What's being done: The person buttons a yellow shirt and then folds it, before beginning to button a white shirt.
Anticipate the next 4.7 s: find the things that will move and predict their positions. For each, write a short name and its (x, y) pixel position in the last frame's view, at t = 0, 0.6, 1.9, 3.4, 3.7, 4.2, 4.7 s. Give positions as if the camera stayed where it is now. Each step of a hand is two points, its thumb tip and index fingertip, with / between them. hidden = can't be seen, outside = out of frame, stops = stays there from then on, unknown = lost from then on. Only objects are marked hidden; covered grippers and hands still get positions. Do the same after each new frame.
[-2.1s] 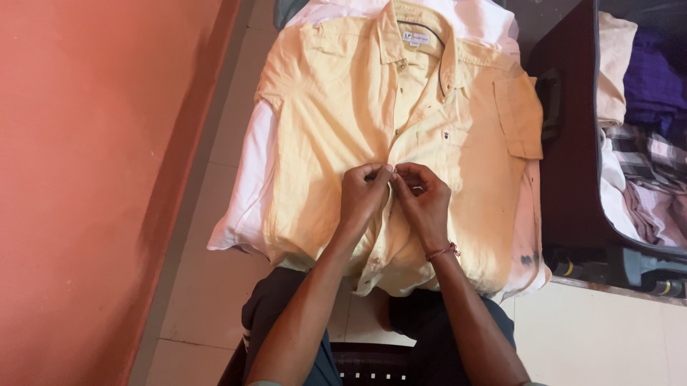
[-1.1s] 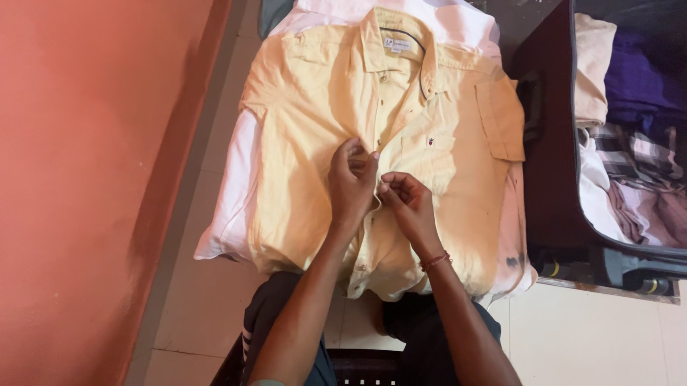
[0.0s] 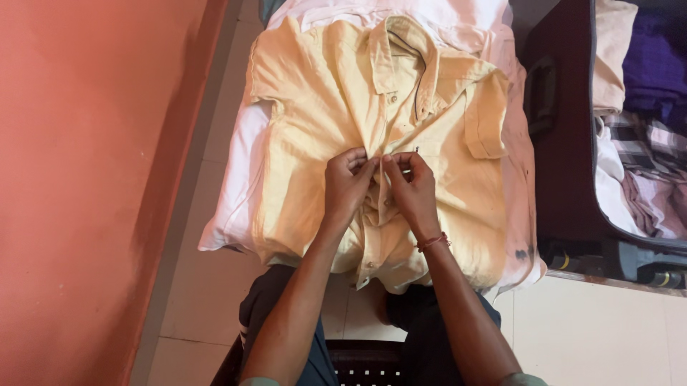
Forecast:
right hand: (386, 159)/(387, 164) (393, 156)/(390, 161) (392, 155)/(393, 146) (393, 159)/(391, 150) (392, 162)/(387, 152) (386, 163)/(386, 153) (382, 160)/(391, 155)

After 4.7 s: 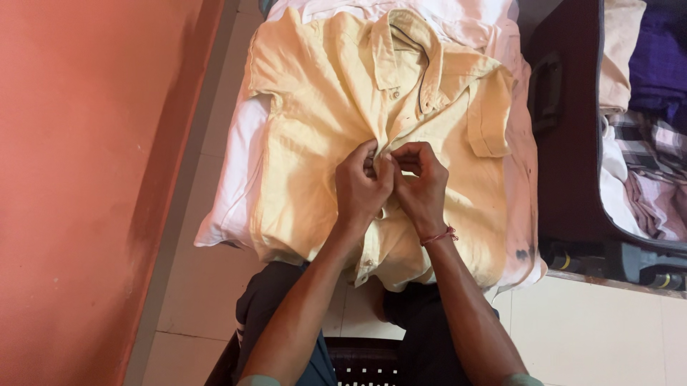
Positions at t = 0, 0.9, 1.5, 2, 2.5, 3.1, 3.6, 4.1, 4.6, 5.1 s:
left hand: (387, 153)/(380, 139) (382, 151)/(381, 153) (381, 149)/(388, 162) (384, 149)/(385, 151) (383, 157)/(372, 142) (390, 196)/(384, 192) (390, 151)/(380, 144) (389, 157)/(380, 158) (386, 150)/(383, 153) (387, 153)/(381, 152)
right hand: (389, 156)/(398, 152) (387, 157)/(397, 158) (391, 157)/(406, 159) (397, 154)/(410, 157) (395, 153)/(394, 150) (394, 153)/(405, 175) (399, 156)/(406, 173) (400, 155)/(407, 164) (400, 156)/(401, 159) (398, 157)/(397, 156)

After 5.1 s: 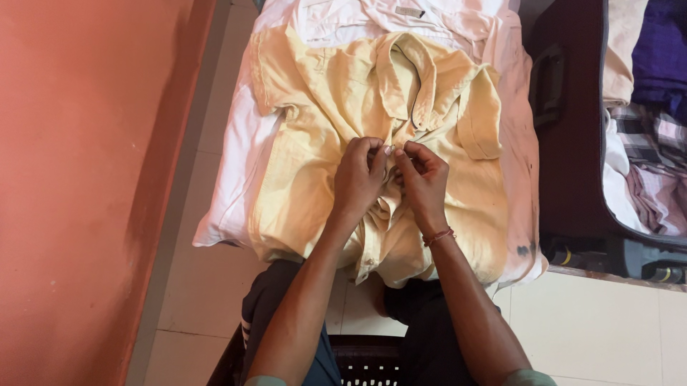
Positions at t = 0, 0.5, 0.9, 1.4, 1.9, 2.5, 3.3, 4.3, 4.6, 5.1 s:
right hand: (398, 151)/(398, 151) (397, 152)/(399, 151) (396, 151)/(397, 150) (395, 152)/(396, 149) (395, 152)/(396, 148) (399, 152)/(396, 149) (391, 155)/(400, 146) stops

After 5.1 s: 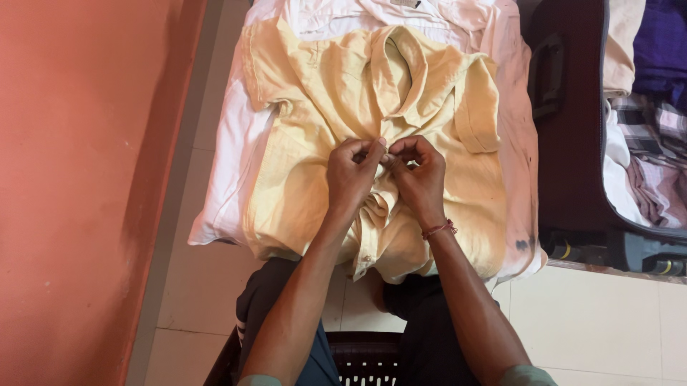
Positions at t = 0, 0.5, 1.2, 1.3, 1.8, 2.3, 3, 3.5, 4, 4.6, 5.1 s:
left hand: (383, 140)/(381, 155) (382, 140)/(380, 153) (380, 138)/(376, 150) (379, 138)/(376, 150) (385, 143)/(378, 150) (398, 166)/(390, 160) (399, 149)/(379, 143) (379, 142)/(375, 140) (386, 133)/(388, 141) stops
right hand: (386, 156)/(393, 151) (383, 157)/(392, 152) (386, 150)/(389, 150) (387, 150)/(390, 149) (395, 143)/(397, 144) (403, 140)/(402, 140) (410, 138)/(406, 145) (408, 141)/(407, 141) (407, 141)/(415, 142) (402, 142)/(411, 141) (394, 144)/(400, 143)

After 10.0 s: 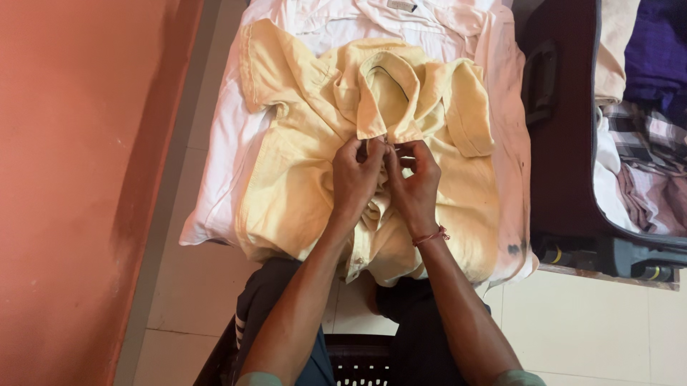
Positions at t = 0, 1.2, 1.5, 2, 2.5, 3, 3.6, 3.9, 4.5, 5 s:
right hand: (387, 149)/(393, 148) (394, 148)/(391, 149) (391, 150)/(393, 152) (394, 147)/(398, 152) (397, 148)/(400, 150) (397, 152)/(398, 150) (399, 151)/(399, 145) (401, 148)/(403, 142) (396, 149)/(402, 145) (395, 150)/(404, 145)

